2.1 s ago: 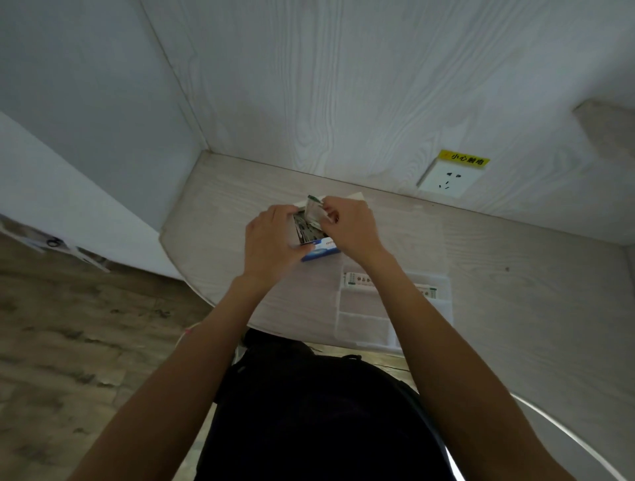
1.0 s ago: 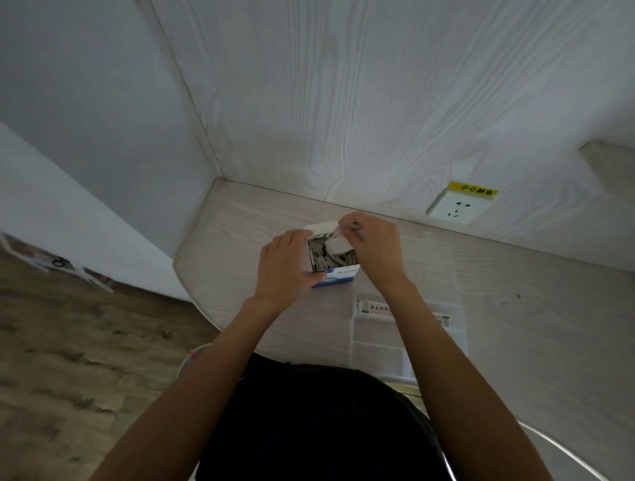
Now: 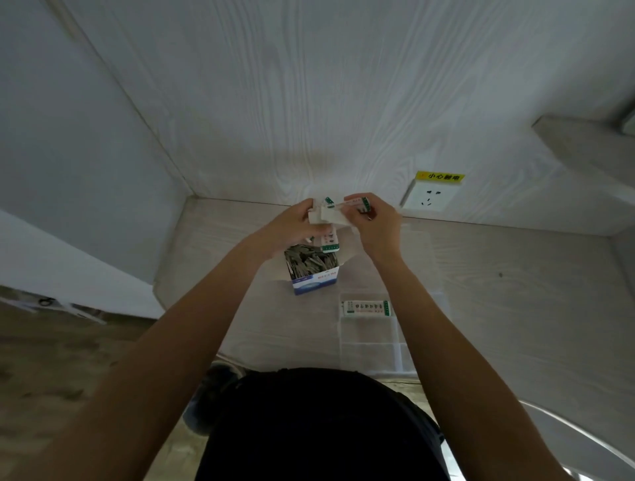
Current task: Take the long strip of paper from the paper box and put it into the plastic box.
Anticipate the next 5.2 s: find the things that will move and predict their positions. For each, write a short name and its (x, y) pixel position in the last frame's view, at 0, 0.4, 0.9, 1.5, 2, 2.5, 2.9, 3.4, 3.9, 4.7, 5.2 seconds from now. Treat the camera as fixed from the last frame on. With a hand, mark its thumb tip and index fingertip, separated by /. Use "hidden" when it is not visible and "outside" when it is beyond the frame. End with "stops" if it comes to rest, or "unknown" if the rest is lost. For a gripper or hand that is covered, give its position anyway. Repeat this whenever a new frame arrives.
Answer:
bunch of white and green paper strips: (328, 220) (339, 244) (380, 296) (357, 301) (364, 299) (363, 297) (380, 308) (374, 307) (353, 302) (351, 308) (361, 309)
white and green paper strip: (352, 204) (357, 229) (409, 291) (417, 304) (419, 306) (417, 310) hidden hidden hidden hidden hidden
white and green paper strip pair: hidden hidden (409, 315) (385, 315) (392, 315) (391, 312) (398, 311) (406, 308) (430, 300) (410, 308) (414, 311)
left hand: (332, 229)/(332, 210) (344, 240)/(348, 228) (391, 305)/(387, 288) (364, 305)/(358, 292) (373, 305)/(368, 292) (373, 304)/(366, 289) (390, 315)/(389, 299) (390, 325)/(385, 302) (366, 315)/(362, 296) (363, 320)/(361, 302) (375, 320)/(368, 303)
right hand: (347, 206)/(347, 199) (356, 231)/(359, 220) (425, 291)/(423, 294) (432, 306)/(432, 312) (426, 308)/(427, 311) (419, 294)/(417, 291) (398, 310)/(394, 295) (415, 302)/(415, 297) (435, 298)/(432, 287) (415, 299)/(405, 292) (402, 299)/(397, 292)

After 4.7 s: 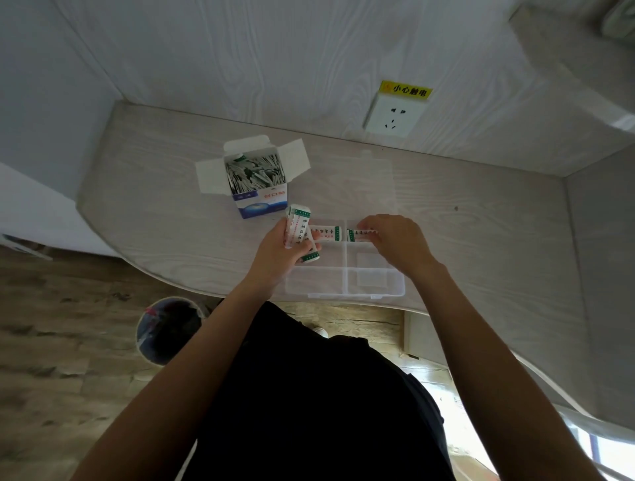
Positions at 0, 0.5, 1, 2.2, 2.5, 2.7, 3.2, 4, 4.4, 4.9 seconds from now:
bunch of white and green paper strips: (299, 229) (309, 231) (326, 242) (329, 233) (304, 218) (294, 222) (298, 227) (301, 231) stops
white and green paper strip pair: hidden hidden hidden (359, 250) (395, 248) (388, 253) (366, 260) (354, 262) stops
white and green paper strip: hidden hidden hidden hidden (328, 224) (317, 228) (322, 234) (324, 239) stops
left hand: (311, 242)/(310, 224) (323, 242)/(318, 226) (332, 254)/(332, 238) (339, 248)/(339, 237) (318, 234)/(316, 221) (307, 238)/(307, 223) (311, 244)/(312, 229) (313, 247)/(310, 234) (316, 250)/(316, 236) (316, 249)/(316, 235)
right hand: (368, 227)/(359, 220) (353, 222)/(349, 215) (332, 245)/(332, 220) (360, 245)/(366, 229) (400, 246)/(400, 229) (394, 251)/(392, 244) (375, 245)/(374, 242) (357, 249)/(349, 245) (369, 260)/(353, 257) (367, 260)/(360, 260)

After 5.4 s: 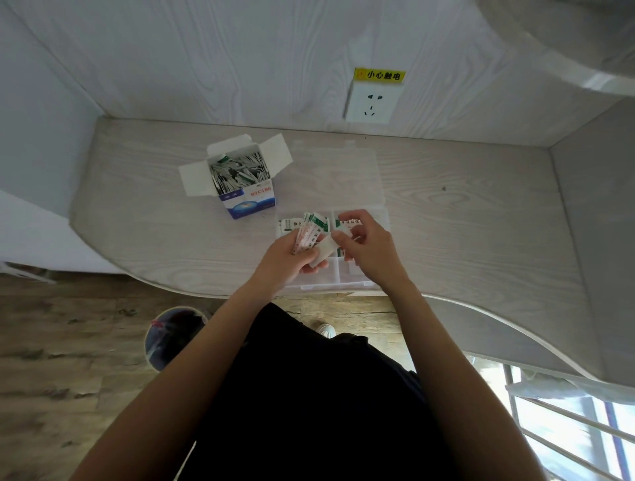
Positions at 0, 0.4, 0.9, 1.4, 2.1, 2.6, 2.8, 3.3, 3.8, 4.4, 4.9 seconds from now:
bunch of white and green paper strips: (312, 233) (294, 236) (316, 244) (319, 251) (316, 250) (323, 251) (324, 252) (321, 249) (321, 253) (310, 252) (308, 252)
white and green paper strip: (330, 245) (367, 232) (360, 247) (353, 248) stops
left hand: (318, 250)/(323, 237) (297, 227)/(308, 228) (313, 241)/(309, 227) (316, 235)/(313, 236) (307, 239)/(310, 233) (323, 236)/(314, 237) (319, 252)/(329, 244) (331, 261)/(325, 258) (328, 260)/(325, 243) (302, 257)/(298, 241) (307, 258)/(300, 238)
right hand: (334, 231)/(337, 219) (376, 239)/(375, 229) (369, 241)/(382, 237) (373, 231)/(377, 237) (362, 235)/(352, 235) (361, 234)/(355, 232) (365, 234)/(360, 232) (358, 237)/(362, 232) (358, 229)/(358, 233) (377, 236)/(375, 241) (377, 239)/(372, 239)

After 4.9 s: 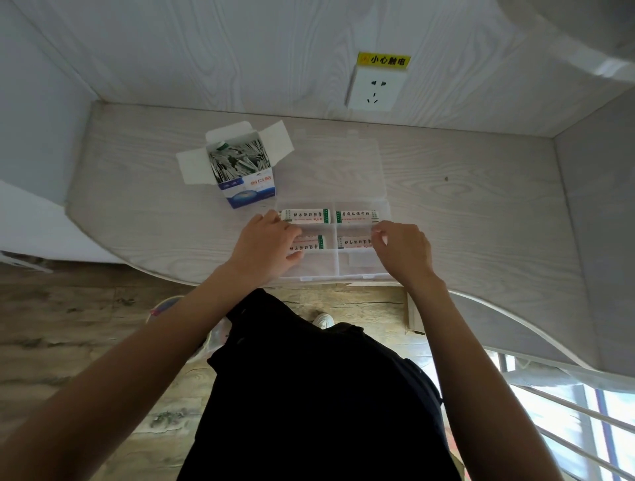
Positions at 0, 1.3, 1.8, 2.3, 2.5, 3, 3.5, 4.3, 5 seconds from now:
thick bunch of white and green paper strips: hidden (251, 155) (244, 151) (271, 169) (292, 168) (315, 211) (323, 217) (294, 208) (302, 221)
white and green paper strip: hidden hidden hidden hidden (320, 153) (346, 203) (356, 221) (375, 236) (358, 242)
left hand: (308, 248)/(301, 228) (234, 189)/(212, 143) (235, 186)/(209, 142) (273, 152)/(287, 157) (291, 162)/(305, 166) (324, 216)/(327, 193) (336, 227)/(334, 206) (306, 217)/(305, 202) (315, 232)/(312, 217)
right hand: (378, 229)/(374, 229) (261, 134)/(253, 138) (249, 132)/(251, 130) (285, 152)/(280, 134) (311, 159)/(320, 126) (334, 206)/(333, 195) (340, 224)/(345, 209) (374, 224)/(380, 228) (372, 229)/(370, 230)

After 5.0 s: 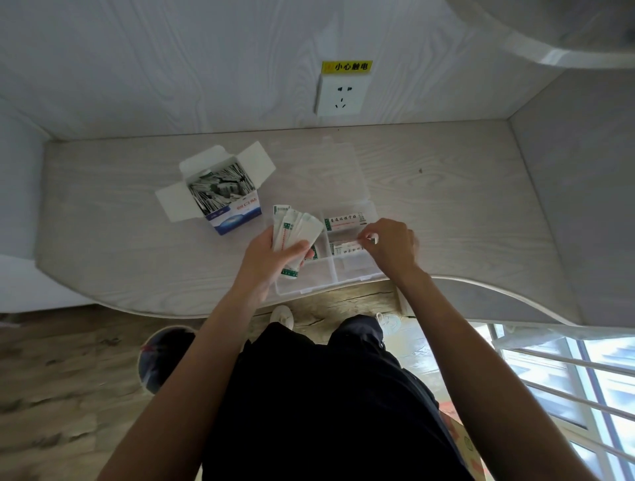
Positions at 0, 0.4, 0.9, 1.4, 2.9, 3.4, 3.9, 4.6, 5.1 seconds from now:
thick bunch of white and green paper strips: (294, 236) (305, 239) (304, 232) (281, 226) (299, 230) (271, 228) (256, 239) (266, 234) (280, 232)
white and green paper strip: hidden (320, 241) (330, 237) (371, 228) hidden hidden hidden hidden hidden
white and green paper strip: hidden hidden hidden hidden (311, 251) (323, 233) (293, 252) (290, 254) (297, 254)
left hand: (309, 245)/(302, 230) (325, 253)/(318, 237) (317, 241)/(317, 229) (295, 231)/(294, 220) (307, 242)/(309, 224) (278, 233)/(279, 221) (264, 243)/(261, 233) (275, 240)/(274, 228) (293, 241)/(290, 226)
right hand: (361, 231)/(359, 232) (323, 233)/(322, 226) (337, 225)/(337, 216) (375, 232)/(379, 220) (313, 234)/(319, 223) (334, 226)/(331, 217) (298, 236)/(304, 232) (295, 244)/(291, 243) (300, 232)/(301, 233)

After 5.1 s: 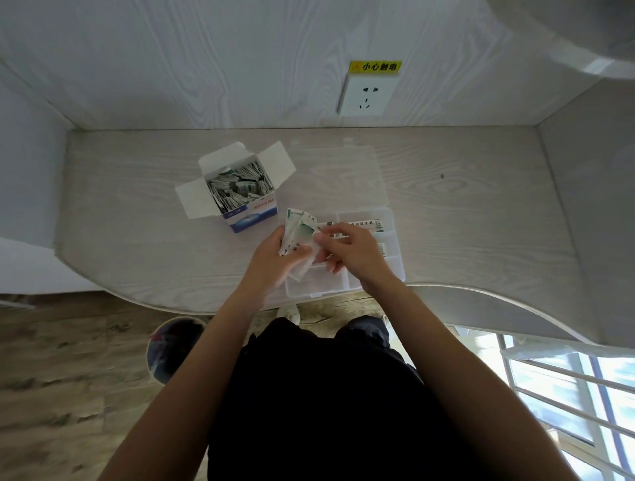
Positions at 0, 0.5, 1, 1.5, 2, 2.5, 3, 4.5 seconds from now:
thick bunch of white and green paper strips: (298, 234) (298, 234) (311, 241) (315, 233) (313, 229) (302, 229) (310, 233) (312, 240)
white and green paper strip: (307, 254) (365, 246) (358, 252) hidden hidden hidden hidden hidden
white and green paper strip: hidden (305, 248) (318, 258) (329, 256) (330, 251) (376, 244) (360, 252) (360, 252)
left hand: (310, 244)/(308, 229) (306, 237)/(305, 225) (322, 248)/(318, 232) (325, 244)/(324, 227) (326, 238)/(323, 224) (307, 241)/(306, 232) (315, 250)/(310, 232) (323, 241)/(304, 234)
right hand: (318, 235)/(318, 235) (380, 244)/(382, 240) (365, 236)/(372, 237) (336, 246)/(338, 229) (336, 240)/(338, 235) (389, 235)/(393, 228) (376, 238)/(390, 233) (377, 238)/(372, 238)

